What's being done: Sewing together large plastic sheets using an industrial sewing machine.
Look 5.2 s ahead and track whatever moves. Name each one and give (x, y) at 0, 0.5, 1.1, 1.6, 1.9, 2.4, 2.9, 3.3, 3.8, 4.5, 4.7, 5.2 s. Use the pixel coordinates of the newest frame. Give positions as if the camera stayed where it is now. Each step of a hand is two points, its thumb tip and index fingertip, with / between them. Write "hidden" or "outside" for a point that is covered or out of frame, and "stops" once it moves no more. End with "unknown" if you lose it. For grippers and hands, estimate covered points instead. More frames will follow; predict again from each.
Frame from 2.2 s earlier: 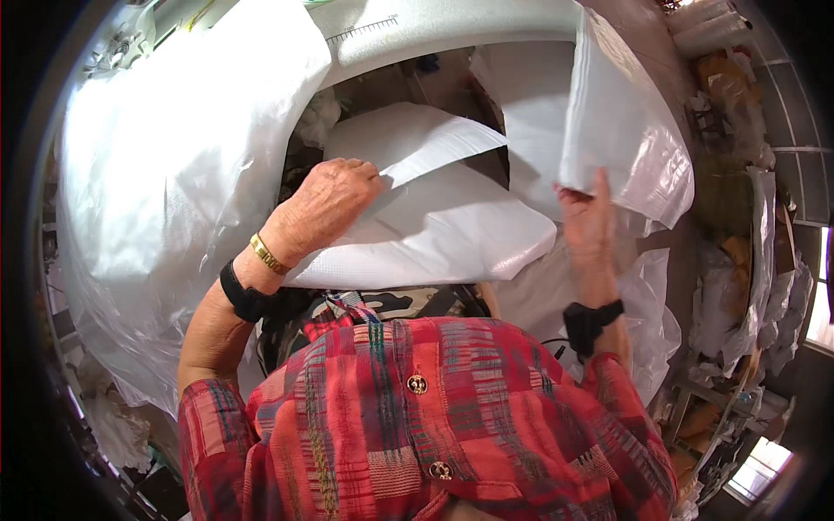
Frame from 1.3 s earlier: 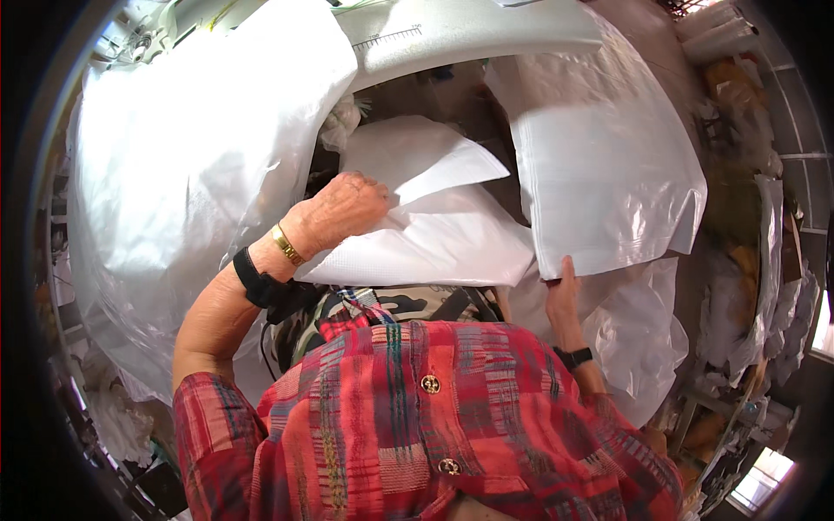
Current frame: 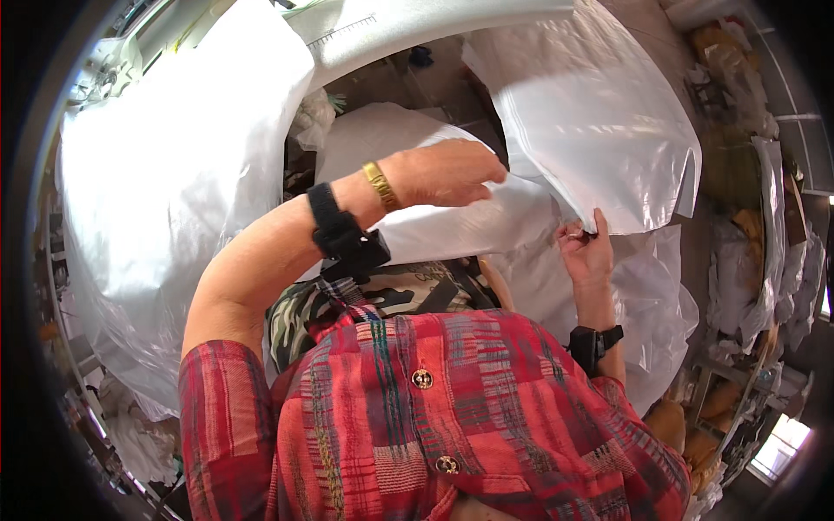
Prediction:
stack of glossy white plastic sheets: (597, 120) (567, 121) (562, 127) (562, 130) (563, 133) (564, 134) (561, 134) stops
left hand: (484, 198)/(489, 181) (506, 166)/(494, 191) (500, 177)/(492, 196) (503, 173)/(497, 196) (503, 174)/(497, 196) (500, 185)/(493, 197) (495, 202)/(501, 195) (506, 197)/(498, 192) (495, 206)/(499, 194) stops
right hand: (598, 209)/(586, 208) (526, 194)/(505, 184) (512, 223)/(523, 179) (520, 228)/(521, 182) (521, 227)/(520, 185) (536, 202)/(530, 187) (535, 206)/(530, 192) (513, 217)/(525, 191) (538, 202)/(529, 179) (514, 217)/(524, 193) (517, 211)/(521, 196) (529, 197)/(533, 190)

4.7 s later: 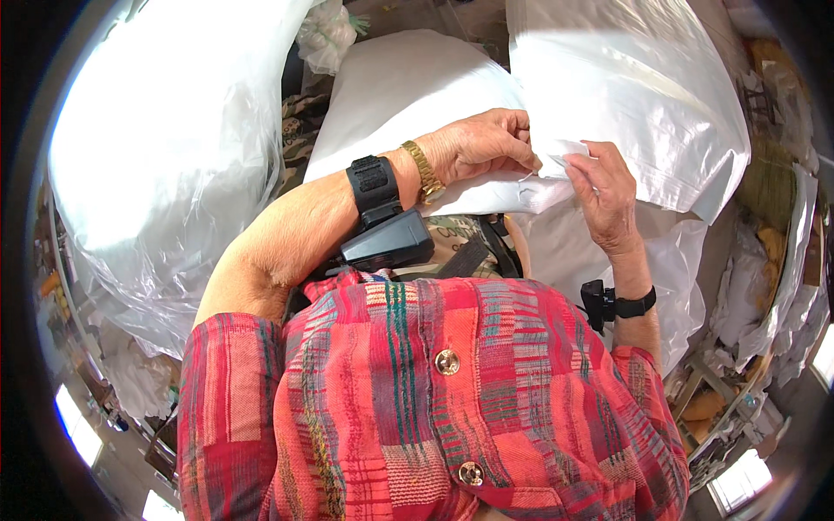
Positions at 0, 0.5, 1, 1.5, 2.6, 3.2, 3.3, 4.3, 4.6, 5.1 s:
right hand: (565, 171)/(572, 156) (580, 159)/(585, 152) (587, 160)/(588, 153) (563, 176)/(567, 152) (580, 160)/(580, 149) (568, 167)/(568, 154) (569, 166)/(568, 154) (552, 185)/(561, 149) (552, 180)/(562, 149) (564, 166)/(564, 155)

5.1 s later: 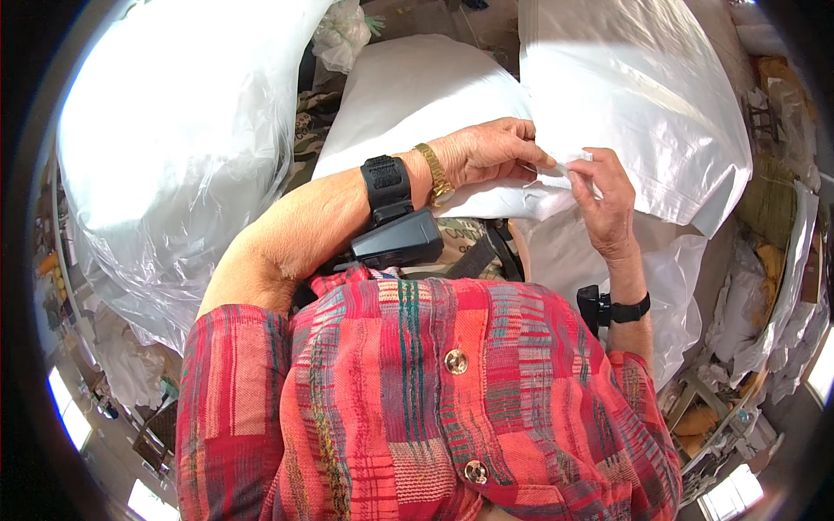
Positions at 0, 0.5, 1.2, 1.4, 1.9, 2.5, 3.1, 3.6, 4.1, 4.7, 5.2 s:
left hand: (554, 162)/(555, 152) (547, 164)/(546, 152) (544, 166)/(549, 154) (543, 166)/(545, 152) (549, 171)/(552, 154) (554, 165)/(552, 153) (556, 164)/(556, 154) (556, 161)/(555, 153) (559, 160)/(552, 152) (554, 150)/(547, 151) (556, 143)/(546, 148)
right hand: (572, 175)/(573, 164) (571, 183)/(572, 165) (564, 181)/(569, 162) (573, 175)/(575, 164) (580, 173)/(576, 158) (559, 183)/(568, 163) (566, 175)/(568, 163) (582, 164)/(582, 154) (580, 173)/(577, 157) (582, 165)/(575, 146) (554, 190)/(566, 147)

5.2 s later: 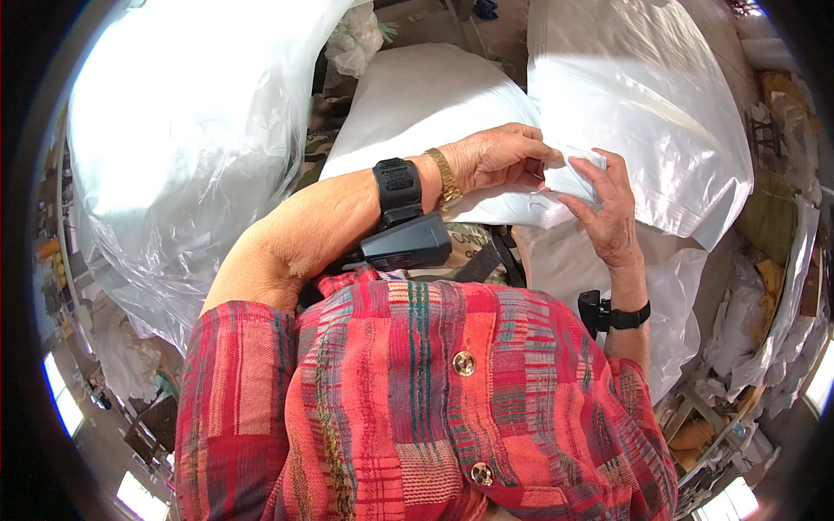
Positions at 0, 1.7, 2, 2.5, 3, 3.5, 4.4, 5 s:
left hand: (563, 154)/(553, 159) (554, 170)/(547, 161) (558, 167)/(555, 162) stops
right hand: (559, 200)/(572, 158) (565, 193)/(576, 162) (563, 192)/(575, 161) (570, 187)/(574, 166) (578, 179)/(576, 164) (576, 182)/(575, 167) (563, 191)/(575, 168) (580, 177)/(575, 165)

